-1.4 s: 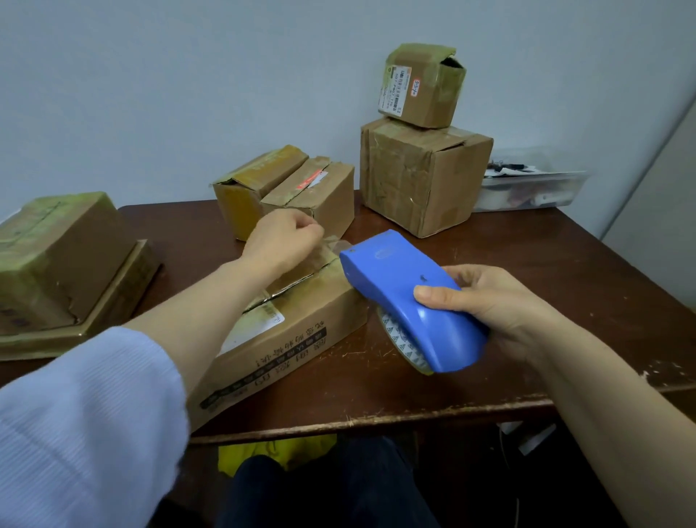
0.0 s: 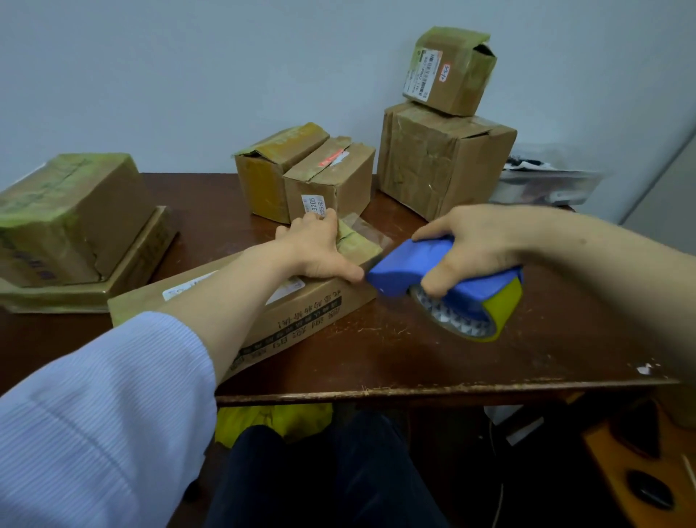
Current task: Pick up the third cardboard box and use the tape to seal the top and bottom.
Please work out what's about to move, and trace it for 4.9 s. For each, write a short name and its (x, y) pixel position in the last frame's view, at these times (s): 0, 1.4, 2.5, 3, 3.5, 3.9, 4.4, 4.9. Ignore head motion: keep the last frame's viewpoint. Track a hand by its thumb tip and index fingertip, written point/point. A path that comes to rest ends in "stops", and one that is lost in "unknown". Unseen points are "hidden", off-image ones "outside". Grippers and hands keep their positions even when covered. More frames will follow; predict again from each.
blue tape dispenser: (448, 285) (459, 250) stops
long cardboard box with white label: (277, 305) (263, 352) (329, 355) (324, 359) (324, 357) stops
left hand: (364, 274)/(334, 207) (316, 232)/(292, 241) (248, 211)/(254, 245) (302, 222)/(307, 216) (301, 219)/(307, 228) (301, 217)/(295, 222) (280, 225)/(275, 224) (292, 214)/(285, 205)
right hand: (421, 291)/(407, 246) (357, 222)/(360, 252) (350, 209)/(350, 226) (310, 221)/(309, 219) (304, 223)/(311, 232) (311, 220)/(317, 221) (328, 215)/(332, 219) (305, 216)/(316, 207)

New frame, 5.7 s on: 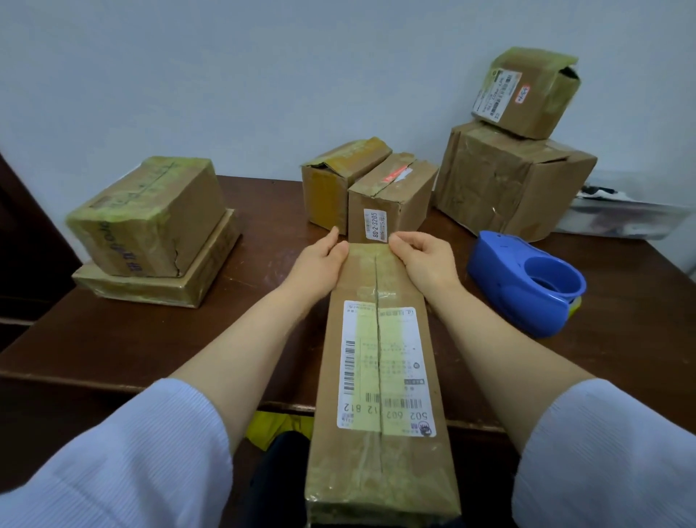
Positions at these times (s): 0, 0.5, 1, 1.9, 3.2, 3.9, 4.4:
long cardboard box with white label: (382, 376) (377, 374) (368, 379) (370, 362) (304, 287) (341, 226) (353, 192)
left hand: (347, 239)/(339, 224) (368, 239)/(369, 240) (353, 233)/(348, 253) (381, 242)/(365, 243) (387, 225)/(346, 98) (295, 103)/(295, 131) (292, 116)/(304, 158)
right hand: (395, 235)/(390, 231) (380, 238)/(376, 241) (384, 238)/(387, 245) (421, 227)/(406, 246) (361, 178)/(385, 145) (382, 206)/(365, 216) (389, 170)/(366, 182)

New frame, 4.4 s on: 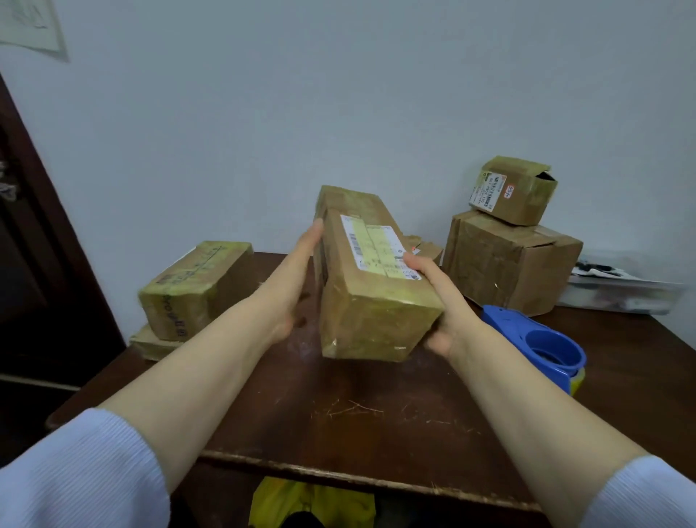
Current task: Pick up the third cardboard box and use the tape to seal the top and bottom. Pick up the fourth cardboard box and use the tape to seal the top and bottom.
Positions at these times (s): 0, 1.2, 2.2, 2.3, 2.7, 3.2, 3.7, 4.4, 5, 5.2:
long cardboard box with white label: (370, 274) (364, 226) (306, 297) (310, 300) (291, 289) (271, 267) (282, 253) (285, 246) (284, 252) (284, 252)
small cardboard box with red strip: (426, 250) (426, 250) (426, 250) (426, 250) (426, 250) (426, 250) (426, 250) (426, 250) (405, 242) (412, 245)
stack of two yellow-taped cardboard boxes: (194, 296) (194, 296) (203, 300) (205, 300) (195, 295) (179, 287) (207, 271) stops
left hand: (325, 221)/(331, 247) (303, 233)/(309, 203) (193, 276)/(151, 306) (194, 274)/(157, 310) (181, 271)/(166, 298) (161, 265)/(156, 287) (194, 240)/(170, 273) (307, 260)/(287, 235) (365, 260)/(370, 248) (385, 272)/(384, 263)
right hand: (398, 258)/(380, 266) (383, 202)/(359, 219) (308, 275)/(310, 267) (289, 277)/(310, 266) (252, 303)/(273, 283) (274, 269)/(276, 259) (289, 273)/(287, 237) (342, 275)/(335, 250) (396, 289)/(394, 262) (402, 297)/(397, 267)

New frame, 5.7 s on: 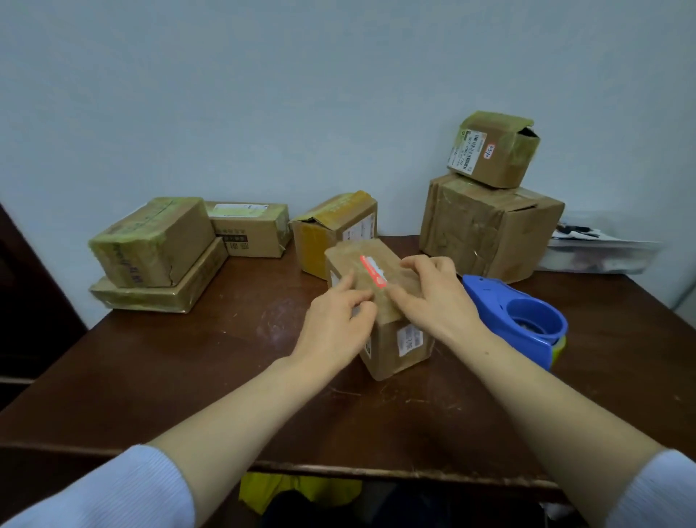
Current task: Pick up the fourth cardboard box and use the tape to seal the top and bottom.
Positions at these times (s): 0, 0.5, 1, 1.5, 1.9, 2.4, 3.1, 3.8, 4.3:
blue tape dispenser: (517, 319) (517, 319) (517, 319) (517, 319) (517, 319) (517, 319) (517, 319) (500, 318) (510, 264)
small cardboard box with red strip: (378, 305) (368, 311) (347, 317) stops
left hand: (367, 300)/(375, 283) (324, 265)/(317, 239) (300, 284)/(286, 280) (298, 284)/(297, 276) (297, 268)/(292, 274) (308, 298)/(299, 270) (379, 309)/(369, 271) (396, 309)/(382, 257) (389, 225)/(397, 235)
right hand: (389, 282)/(398, 260) (360, 334)/(389, 271) (382, 319)/(354, 272) (368, 280)/(371, 256) (405, 265)/(401, 265) (384, 285)/(387, 270) (383, 277)/(378, 263) (471, 333)/(517, 331) (493, 277)/(511, 273)

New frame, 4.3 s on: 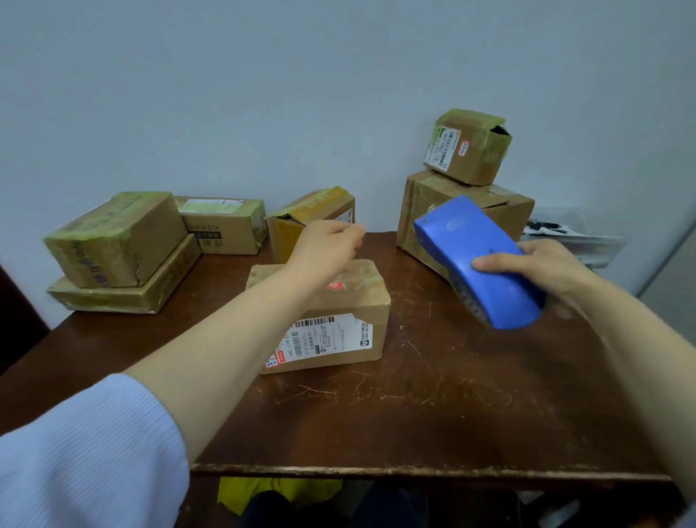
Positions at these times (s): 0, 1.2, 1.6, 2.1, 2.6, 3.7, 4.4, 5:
blue tape dispenser: (478, 261) (370, 226) (393, 244) (389, 250) (385, 259) (382, 262) (357, 278) (415, 300)
small cardboard box with red strip: (324, 316) (324, 316) (324, 316) (324, 316) (322, 315) (315, 311) (300, 319) (298, 306)
left hand: (361, 223)/(369, 233) (283, 230)/(285, 239) (225, 255)/(222, 266) (222, 270)/(223, 282) (249, 294)/(255, 312) (266, 270)/(254, 255) (293, 254)/(299, 242) (350, 253)/(357, 253)
right hand: (462, 275)/(480, 270) (373, 199)/(388, 220) (378, 226)/(403, 234) (378, 227)/(397, 237) (371, 238)/(394, 246) (365, 231)/(359, 220) (357, 295)/(332, 234) (410, 318)/(381, 256)

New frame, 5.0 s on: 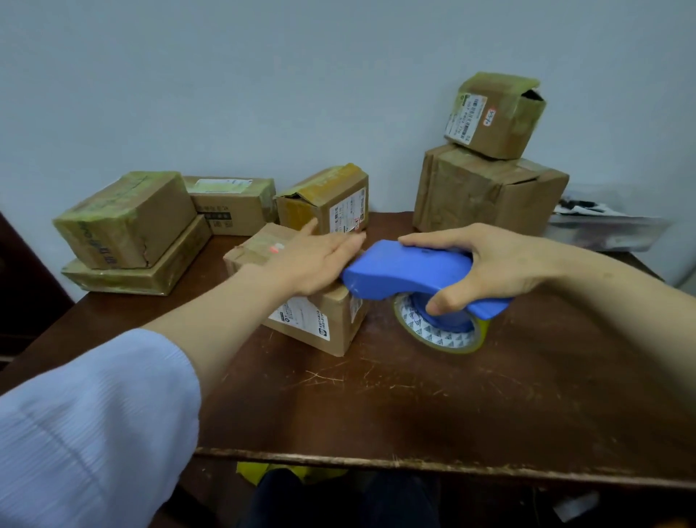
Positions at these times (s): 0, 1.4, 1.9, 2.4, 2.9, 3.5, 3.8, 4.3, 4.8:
blue tape dispenser: (426, 285) (454, 265) (435, 273) (444, 284) stops
small cardboard box with red strip: (302, 290) (297, 287) (291, 305) (289, 305) (286, 307) stops
left hand: (358, 234)/(367, 234) (367, 275)/(366, 242) (313, 210)/(300, 195) (260, 258)/(237, 273) (261, 258)/(232, 275) (245, 263)/(228, 258) (224, 249)/(213, 249) (228, 268)/(232, 275) (241, 255)/(218, 247)
right hand: (421, 305)/(391, 237) (414, 289)/(419, 228) (393, 268)/(405, 238) (318, 253)/(337, 264) (311, 255)/(337, 272) (324, 257)/(341, 269) (300, 250)/(288, 230) (237, 258)/(233, 244) (252, 268)/(312, 229)

